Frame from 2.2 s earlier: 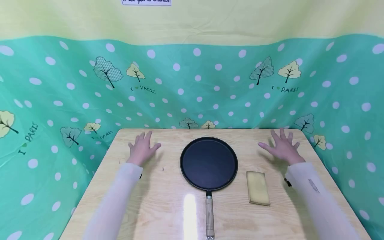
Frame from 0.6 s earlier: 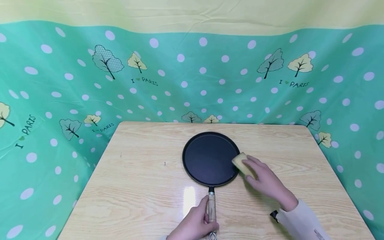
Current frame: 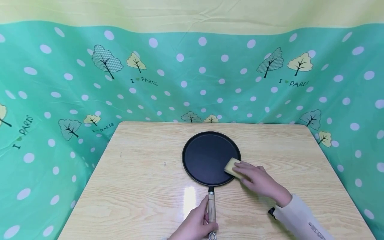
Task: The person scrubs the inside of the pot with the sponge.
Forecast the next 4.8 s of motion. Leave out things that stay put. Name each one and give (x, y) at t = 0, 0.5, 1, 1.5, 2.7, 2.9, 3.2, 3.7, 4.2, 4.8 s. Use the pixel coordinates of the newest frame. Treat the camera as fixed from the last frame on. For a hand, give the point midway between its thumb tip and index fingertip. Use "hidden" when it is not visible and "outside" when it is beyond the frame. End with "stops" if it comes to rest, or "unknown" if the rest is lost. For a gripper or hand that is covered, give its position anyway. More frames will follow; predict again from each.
yellow rectangular sponge: (238, 169) (238, 171) (235, 173) (232, 176) (212, 181) (208, 181) (201, 179) (193, 173) (187, 161) (191, 145)
right hand: (236, 175) (236, 177) (233, 179) (230, 182) (210, 185) (206, 185) (199, 185) (188, 177) (182, 162) (186, 148)

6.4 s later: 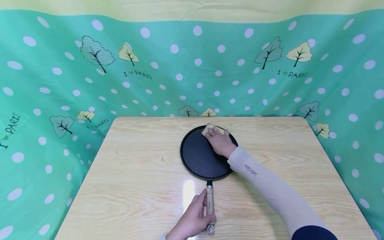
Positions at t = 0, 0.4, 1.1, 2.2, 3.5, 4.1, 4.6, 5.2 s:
yellow rectangular sponge: (213, 132) (221, 133) (236, 142) (235, 165) (193, 170) (183, 153) (191, 141) (207, 129)
right hand: (206, 138) (215, 140) (232, 149) (233, 172) (190, 172) (179, 154) (187, 144) (201, 136)

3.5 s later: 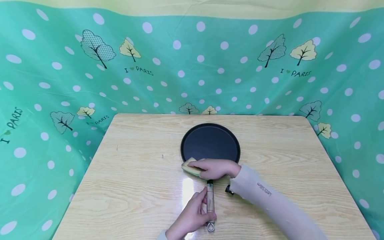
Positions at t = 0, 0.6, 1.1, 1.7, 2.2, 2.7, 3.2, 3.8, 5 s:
yellow rectangular sponge: (194, 168) (184, 152) (192, 139) (208, 127) (218, 126) (229, 129) (237, 134) (241, 150) (216, 172)
right hand: (191, 170) (180, 152) (188, 142) (202, 135) (211, 132) (222, 135) (231, 142) (238, 158) (214, 176)

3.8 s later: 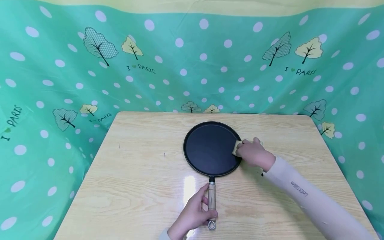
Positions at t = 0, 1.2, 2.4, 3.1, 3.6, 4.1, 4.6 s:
yellow rectangular sponge: (244, 149) (218, 172) (187, 149) (199, 132) (214, 126) (227, 127) (241, 135)
right hand: (241, 157) (216, 175) (181, 148) (193, 135) (205, 131) (220, 132) (233, 144)

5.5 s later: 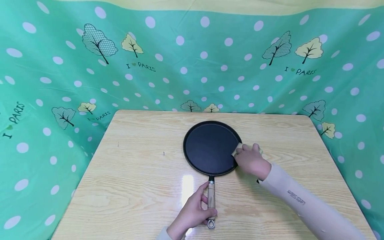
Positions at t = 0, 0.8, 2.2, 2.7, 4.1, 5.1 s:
yellow rectangular sponge: (245, 152) (237, 163) (205, 168) (192, 161) (198, 130) (222, 125)
right hand: (239, 163) (234, 169) (200, 170) (187, 162) (192, 135) (215, 129)

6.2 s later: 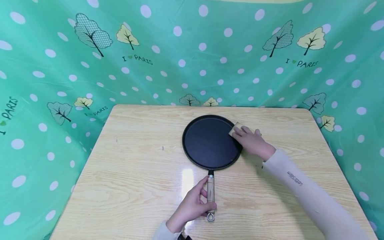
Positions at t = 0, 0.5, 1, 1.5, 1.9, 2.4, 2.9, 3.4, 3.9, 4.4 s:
yellow rectangular sponge: (241, 132) (240, 147) (236, 159) (226, 166) (213, 166) (200, 156) (194, 143) (197, 131) (202, 126) (216, 125)
right hand: (237, 138) (239, 152) (235, 168) (224, 174) (212, 174) (198, 162) (192, 149) (194, 136) (198, 131) (212, 129)

